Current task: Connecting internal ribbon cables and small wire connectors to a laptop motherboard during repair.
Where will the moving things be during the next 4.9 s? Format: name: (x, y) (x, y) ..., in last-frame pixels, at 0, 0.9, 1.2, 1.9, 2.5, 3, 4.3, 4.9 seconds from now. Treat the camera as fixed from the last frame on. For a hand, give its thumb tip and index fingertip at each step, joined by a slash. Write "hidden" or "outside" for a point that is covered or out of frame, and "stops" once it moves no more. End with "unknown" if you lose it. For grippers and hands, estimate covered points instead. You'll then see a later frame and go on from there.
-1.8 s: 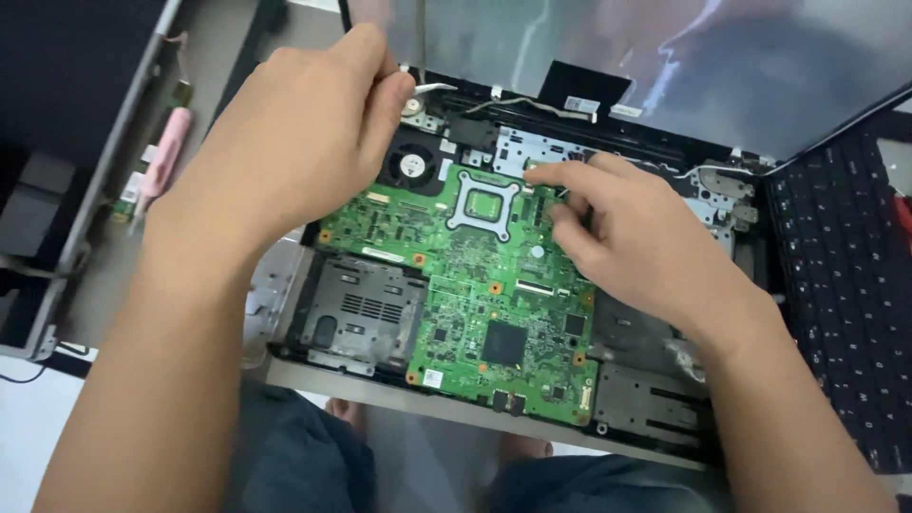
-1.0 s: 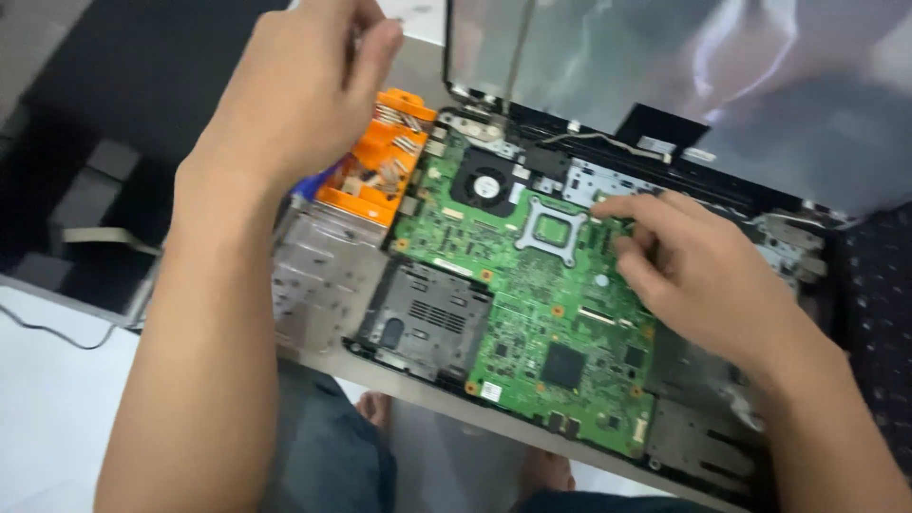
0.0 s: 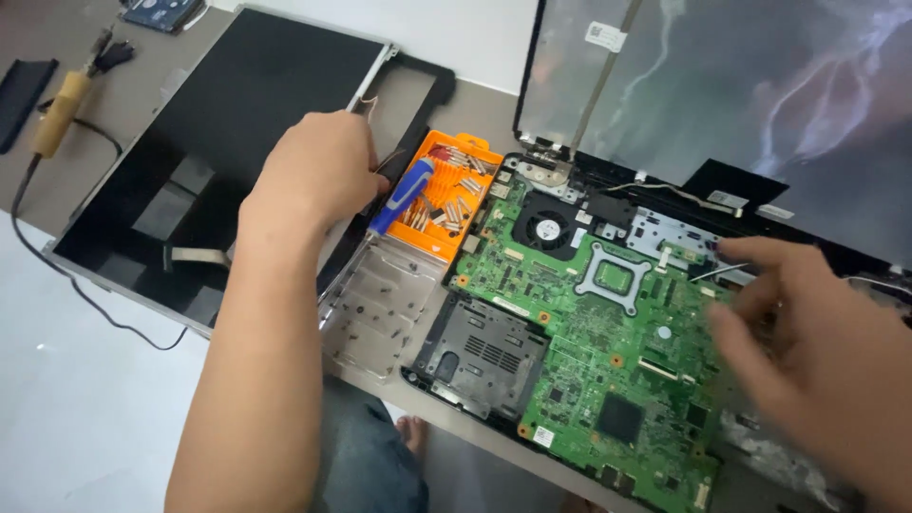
short gray cable with white connectors: hidden hidden (482, 165) (517, 222) (513, 232) (514, 246) stops
left hand: (388, 182)/(367, 189) (417, 196)/(436, 224) (480, 164)/(477, 168) (506, 220)/(513, 224) (500, 216)/(509, 238) (511, 222)/(527, 239) (498, 220)/(529, 254) (511, 224)/(532, 255)
right hand: (707, 323)/(717, 251) (702, 333)/(707, 304) (697, 332)/(693, 278) (688, 332)/(675, 303) (692, 334)/(678, 307) (688, 334)/(678, 315) (690, 332)/(675, 304) (688, 334)/(674, 305)

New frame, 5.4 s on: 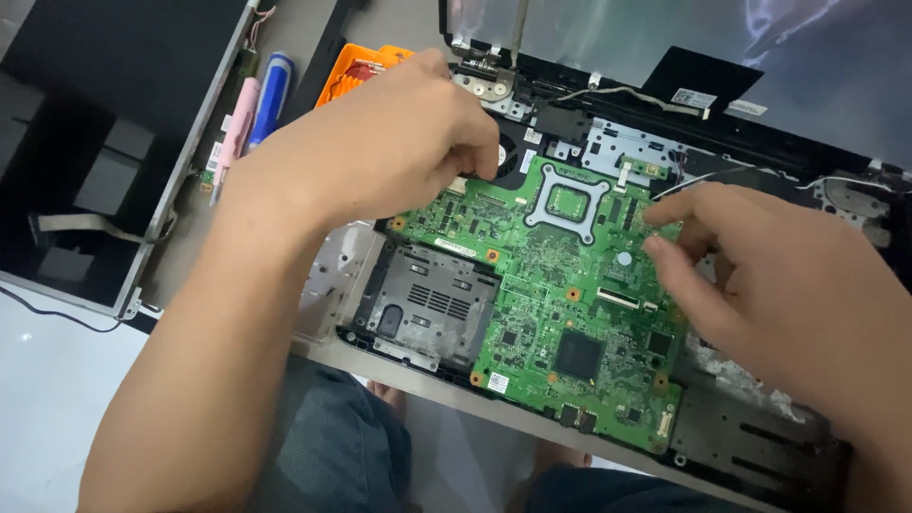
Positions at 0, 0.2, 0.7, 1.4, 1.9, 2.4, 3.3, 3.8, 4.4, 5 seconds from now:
short gray cable with white connectors: (460, 177) (461, 177) (464, 164) (477, 170) (455, 189) (459, 181) (459, 183) (459, 189) (465, 193) (469, 195)
left hand: (454, 145)/(479, 184) (459, 152)/(477, 181) (443, 154)/(457, 166) (477, 165)/(489, 150) (443, 166)/(463, 204) (453, 162)/(470, 185) (452, 157)/(470, 187) (444, 158)/(465, 202) (447, 160)/(463, 195) (433, 171)/(464, 197)
right hand: (661, 253)/(645, 224) (660, 255)/(646, 230) (671, 240)/(658, 221) (675, 242)/(656, 231) (666, 245)/(654, 226) (661, 249)/(647, 232) (660, 250)/(649, 237) (663, 250)/(652, 237) (655, 269)/(668, 222) (646, 273)/(668, 223)

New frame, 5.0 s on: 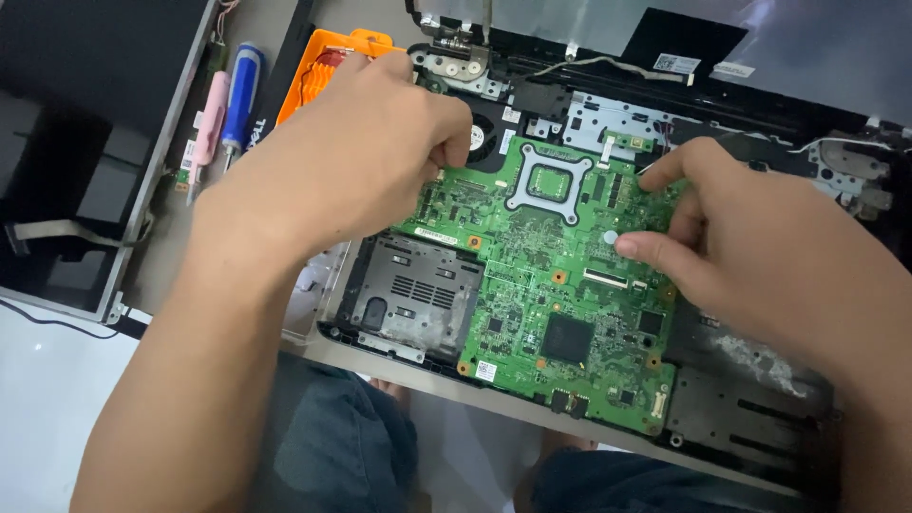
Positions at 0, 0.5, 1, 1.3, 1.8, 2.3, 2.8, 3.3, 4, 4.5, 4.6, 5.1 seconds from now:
short gray cable with white connectors: (439, 174) (417, 139) (416, 126) (416, 116) (416, 114) (416, 115) (417, 107) (415, 110) (389, 139) (391, 141) (390, 140) (399, 135)
left hand: (399, 150)/(435, 177) (381, 121)/(408, 106) (375, 106)/(419, 79) (367, 67)/(402, 69) (366, 68)/(399, 76) (366, 103)/(400, 96) (388, 69)/(418, 64) (391, 68)/(405, 55) (358, 120)/(354, 105) (361, 129)/(357, 107) (356, 126)/(358, 104) (371, 116)/(370, 103)

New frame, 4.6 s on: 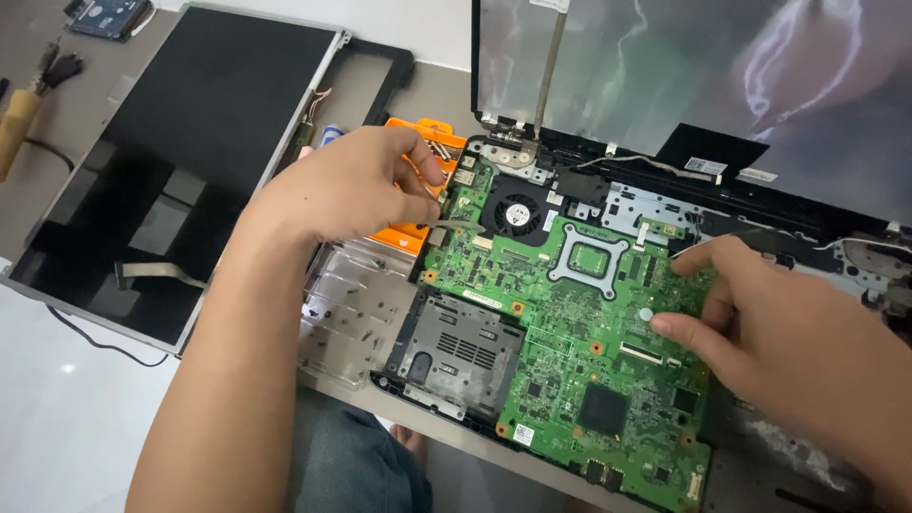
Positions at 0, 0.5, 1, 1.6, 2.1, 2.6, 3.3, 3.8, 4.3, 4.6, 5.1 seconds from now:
left hand: (427, 212)/(429, 193) (439, 203)/(438, 192) (438, 205)/(438, 203) (445, 206)/(432, 213) (430, 207)/(440, 217) (423, 196)/(440, 216) (414, 192)/(456, 202) (433, 192)/(444, 204) (411, 195)/(444, 216) (431, 197)/(443, 200) (434, 194)/(445, 196)

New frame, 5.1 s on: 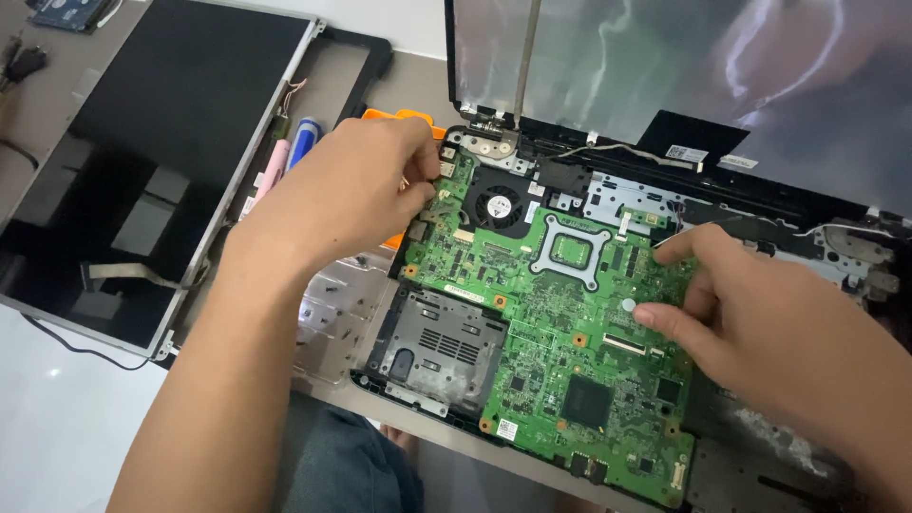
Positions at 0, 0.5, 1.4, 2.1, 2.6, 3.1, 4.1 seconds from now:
short gray cable with white connectors: (440, 211) (441, 212) (435, 205) (416, 205) (418, 202) stops
left hand: (412, 183)/(424, 186) (424, 189)/(421, 180) (411, 96)/(421, 89) (376, 144)/(387, 156) (363, 146)/(363, 91) (367, 143)/(373, 110) (348, 142)/(364, 97)
right hand: (648, 319)/(663, 269) (649, 319)/(664, 269) (607, 311)/(611, 287) (451, 192)/(454, 199) (447, 187)/(471, 175) (531, 198)/(485, 188) (458, 184)/(470, 180)

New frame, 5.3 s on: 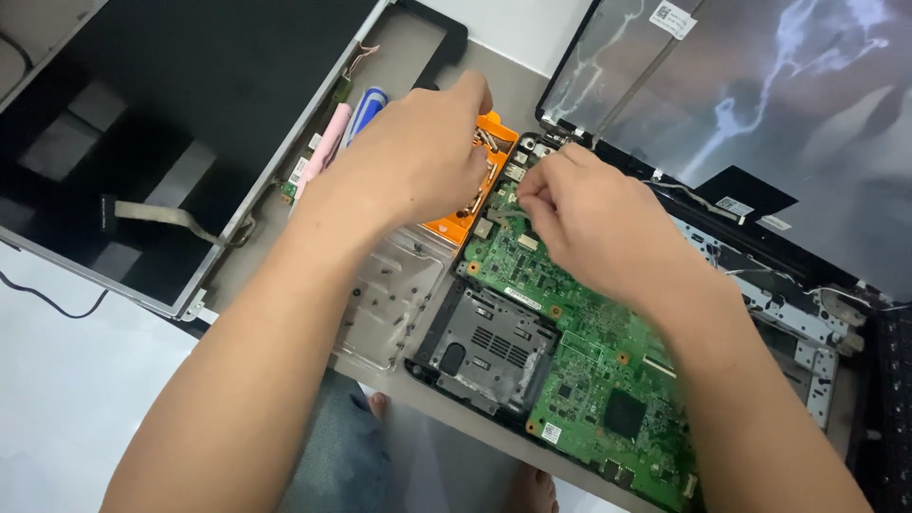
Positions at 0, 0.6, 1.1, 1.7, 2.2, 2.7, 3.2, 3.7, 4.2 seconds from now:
short gray cable with white connectors: (512, 212) (508, 215) (505, 214) (502, 211) (511, 218) (522, 215) (526, 214) (523, 214) (539, 216)
left hand: (466, 142)/(474, 119) (462, 147)/(474, 120) (456, 159)/(465, 134) (456, 153)/(462, 134) (472, 160)/(482, 143) (475, 197)/(485, 207) (479, 199)/(494, 212) (477, 197)/(490, 216) (497, 189)/(498, 199)
right hand: (542, 204)/(540, 215) (530, 209)/(524, 211) (538, 210)/(526, 214) (532, 206)/(513, 205) (531, 205)/(521, 208) (533, 195)/(523, 194) (538, 194)/(522, 191) (526, 193)/(528, 190) (580, 187)/(569, 177)

